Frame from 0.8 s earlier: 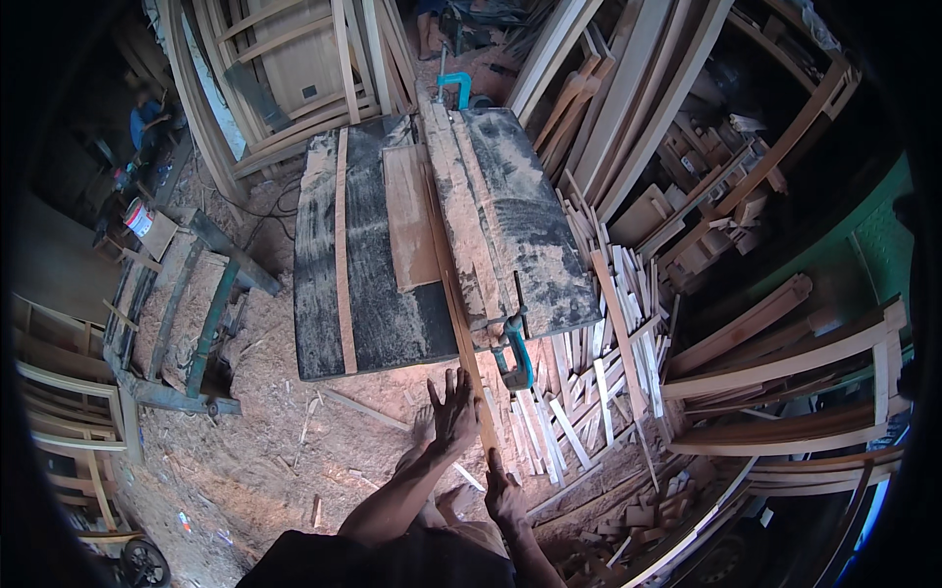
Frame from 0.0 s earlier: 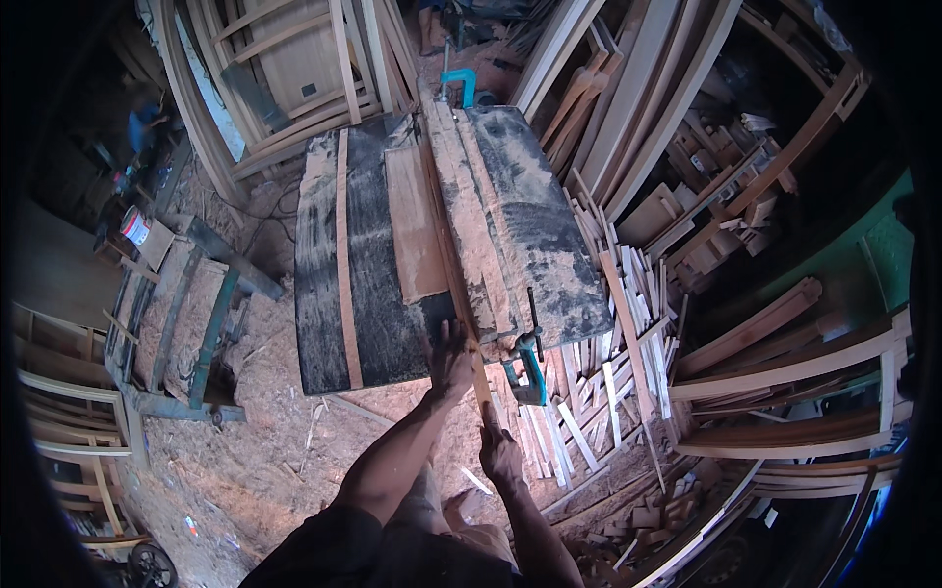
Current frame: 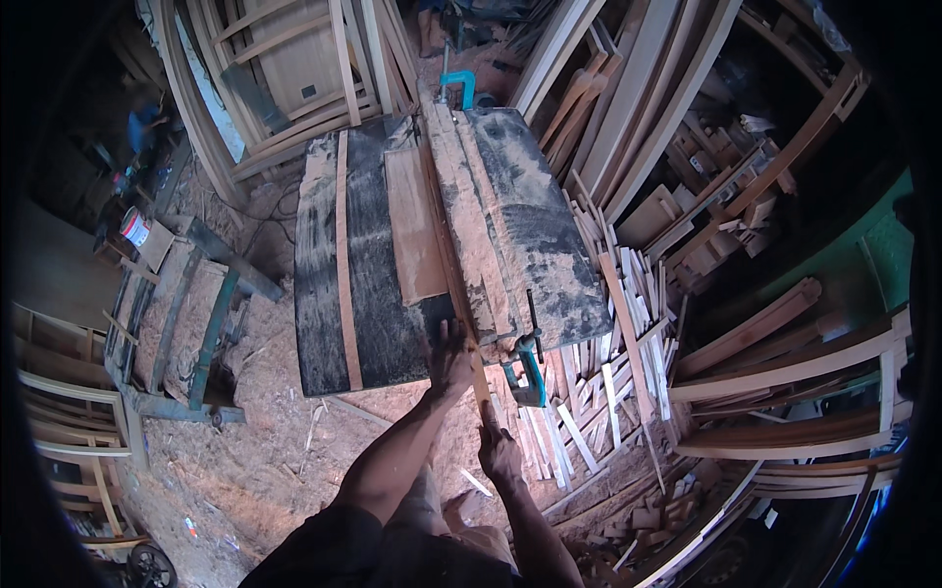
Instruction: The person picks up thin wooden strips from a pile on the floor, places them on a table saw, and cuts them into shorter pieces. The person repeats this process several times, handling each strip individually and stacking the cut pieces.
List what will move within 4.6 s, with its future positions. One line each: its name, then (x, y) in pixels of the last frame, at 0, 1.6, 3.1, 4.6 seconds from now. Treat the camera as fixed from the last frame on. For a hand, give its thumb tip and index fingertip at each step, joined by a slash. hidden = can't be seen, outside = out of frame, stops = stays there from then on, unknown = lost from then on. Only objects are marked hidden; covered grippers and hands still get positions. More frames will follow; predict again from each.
long thin wooden strip: (455, 279) (673, 396) (502, 523) (454, 511)
left hand: (475, 356)/(462, 325) (575, 486)/(580, 462) (505, 541)/(524, 521) (435, 502)/(420, 487)
right hand: (485, 431)/(490, 405) outside (564, 566)/(575, 555) (527, 559)/(534, 569)

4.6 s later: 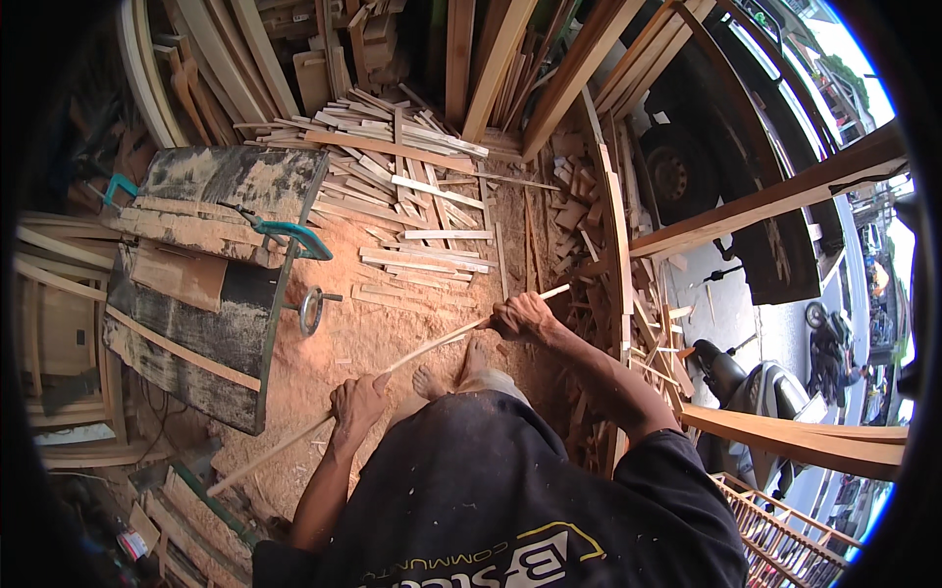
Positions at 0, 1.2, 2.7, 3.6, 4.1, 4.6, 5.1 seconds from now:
long thin wooden strip: (400, 363) (469, 381) (542, 233) (494, 136) (503, 82) (424, 4) outside
left hand: (382, 376)/(369, 383) (515, 366)/(514, 390) (463, 236)/(454, 240) (437, 210)/(432, 216) (449, 144)/(441, 145) (417, 67)/(411, 63) (405, 81)/(401, 81)
right hand: (489, 323)/(508, 323) (545, 363)/(533, 333) (583, 266)/(585, 272) (538, 154)/(541, 154) (529, 88)/(525, 91) (441, 38)/(440, 37) (398, 19)/(401, 16)

